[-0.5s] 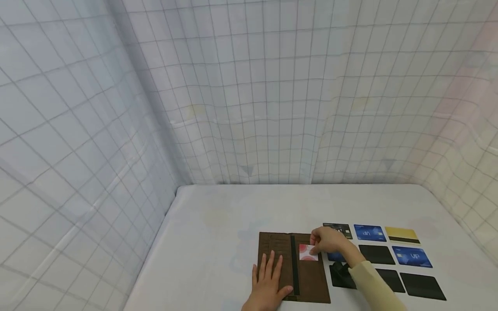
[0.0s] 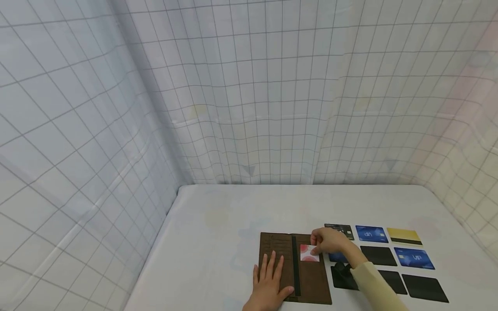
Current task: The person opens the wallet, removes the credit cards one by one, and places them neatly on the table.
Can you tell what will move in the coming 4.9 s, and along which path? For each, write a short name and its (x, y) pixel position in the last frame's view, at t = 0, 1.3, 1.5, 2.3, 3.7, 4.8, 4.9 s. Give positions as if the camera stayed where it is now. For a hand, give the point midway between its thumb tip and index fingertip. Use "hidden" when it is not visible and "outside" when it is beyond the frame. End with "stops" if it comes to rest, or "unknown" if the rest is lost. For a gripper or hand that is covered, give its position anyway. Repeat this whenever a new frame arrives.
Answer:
right hand: (304, 248) (305, 244) (305, 243) (306, 245) (306, 241) stops

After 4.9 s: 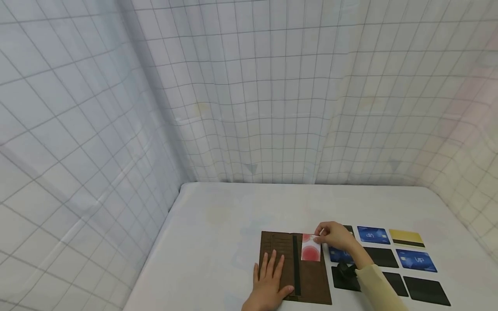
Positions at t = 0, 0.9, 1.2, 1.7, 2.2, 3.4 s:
red and white card: (310, 248) (314, 244) (318, 244) (324, 238) (337, 237) (377, 271)
right hand: (307, 237) (316, 237) (321, 241) (327, 236) (343, 238) (387, 274)

